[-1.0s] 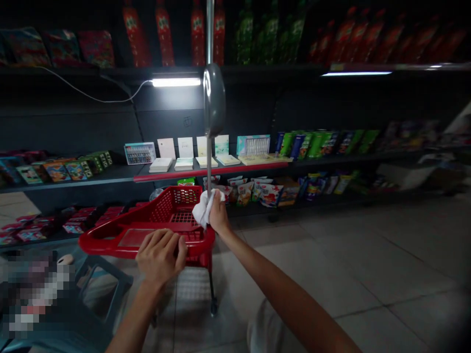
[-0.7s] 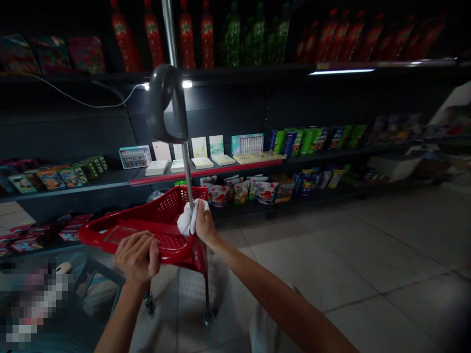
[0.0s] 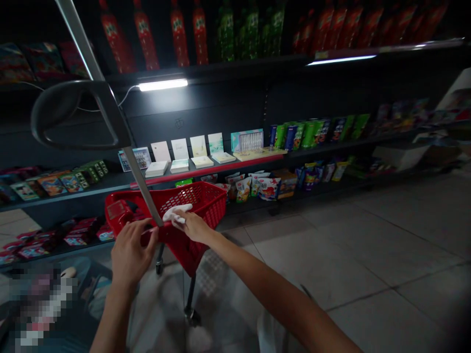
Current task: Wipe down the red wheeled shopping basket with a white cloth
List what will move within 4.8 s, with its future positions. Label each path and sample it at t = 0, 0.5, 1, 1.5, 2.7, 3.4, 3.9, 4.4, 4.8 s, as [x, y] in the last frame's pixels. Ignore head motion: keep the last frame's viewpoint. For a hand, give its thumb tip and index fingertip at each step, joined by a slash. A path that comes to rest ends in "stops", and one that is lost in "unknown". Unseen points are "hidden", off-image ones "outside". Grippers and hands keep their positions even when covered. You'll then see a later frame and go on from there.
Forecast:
red wheeled shopping basket: [180, 221] [183, 219] [185, 216] [186, 213] [185, 212] [189, 210] stops
white cloth: [176, 213] [202, 208] [241, 206] [217, 215] [198, 224] [199, 241] [202, 238] [205, 234] [217, 208]
left hand: [156, 231]/[151, 221] [152, 223]/[146, 218] [150, 222]/[146, 216] [152, 217]/[151, 213] [153, 220]/[154, 211] [158, 217]/[156, 211] [164, 216]/[154, 207] [162, 215]/[153, 205] [160, 211]/[154, 206]
right hand: [177, 222]/[172, 214] [206, 213]/[199, 207] [239, 209]/[238, 205] [211, 217]/[215, 213] [205, 231]/[198, 227] [196, 240]/[198, 236] unknown

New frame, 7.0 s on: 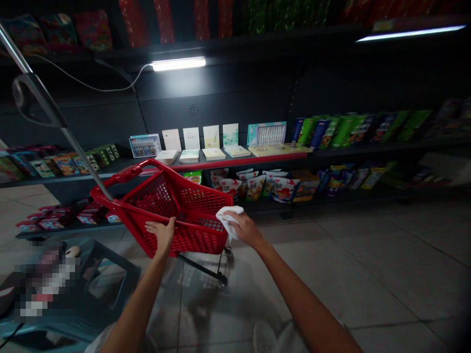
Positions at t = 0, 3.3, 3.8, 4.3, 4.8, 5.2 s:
red wheeled shopping basket: [174, 212] [173, 219] [180, 228] [191, 224] [192, 220] [196, 217]
white cloth: [229, 220] [232, 217] [226, 228] [224, 226] [220, 225] [219, 197]
left hand: [173, 216]/[148, 222] [165, 225]/[140, 225] unknown
right hand: [231, 221]/[224, 214] [230, 212]/[232, 205] [223, 220]/[222, 213] [222, 222]/[217, 207] [221, 227]/[214, 211] [219, 201]/[213, 189]

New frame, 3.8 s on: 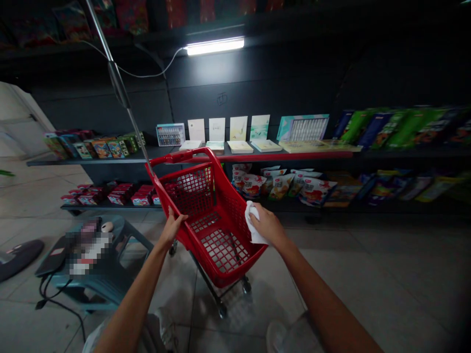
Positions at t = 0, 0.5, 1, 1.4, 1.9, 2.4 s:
red wheeled shopping basket: [206, 218] [218, 215] [220, 211] [222, 208] [222, 212] [223, 215]
white cloth: [255, 224] [254, 221] [249, 220] [248, 191] [210, 165] [210, 190]
right hand: [252, 215]/[250, 208] [252, 217]/[247, 201] [251, 222]/[243, 205] [248, 195]/[243, 182] [208, 175]/[202, 169] [215, 192]/[209, 190]

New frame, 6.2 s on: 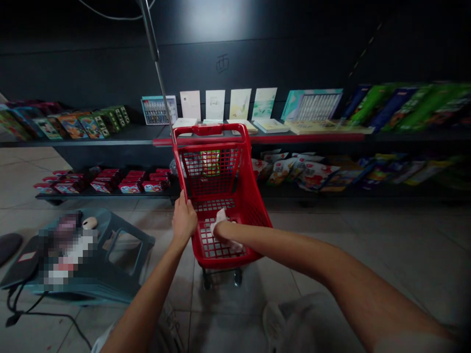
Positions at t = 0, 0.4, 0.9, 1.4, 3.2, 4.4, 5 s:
red wheeled shopping basket: [219, 199] [219, 199] [219, 200] [220, 201] [220, 192] [222, 190] [225, 198]
white cloth: hidden hidden [222, 245] [239, 229] hidden [242, 209] [233, 218]
left hand: [189, 201]/[188, 190] [187, 201]/[185, 189] [193, 206]/[183, 189] [188, 212]/[184, 189] [191, 196]/[184, 179] [224, 209]/[226, 207] [226, 241]/[217, 254]

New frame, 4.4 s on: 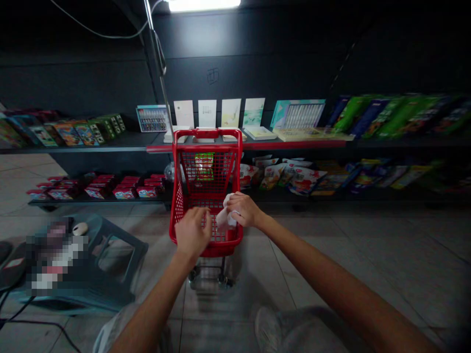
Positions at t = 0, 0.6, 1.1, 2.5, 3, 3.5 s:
red wheeled shopping basket: [207, 194] [209, 202] [205, 203] [228, 206] [249, 205] [253, 198]
white cloth: [226, 213] [216, 222] [198, 227] [240, 203] [280, 187] [253, 196]
left hand: [206, 212]/[209, 211] [208, 244]/[201, 257] [179, 251]/[169, 262] [165, 227]/[169, 234] [199, 232]/[195, 236] [196, 229]/[196, 212]
right hand: [229, 216]/[230, 217] [220, 232]/[218, 232] [208, 233]/[206, 230] [248, 215]/[237, 204] [288, 201]/[275, 186] [250, 209]/[245, 199]

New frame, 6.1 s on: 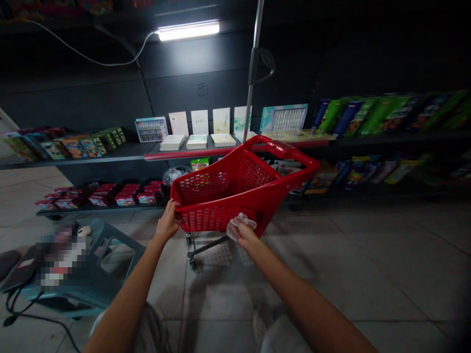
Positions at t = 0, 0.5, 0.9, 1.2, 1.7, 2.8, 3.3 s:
white cloth: [239, 227] [217, 225] [199, 221] [189, 219] [220, 218] [282, 210] hidden
right hand: [232, 219]/[238, 218] [209, 224]/[209, 223] unknown

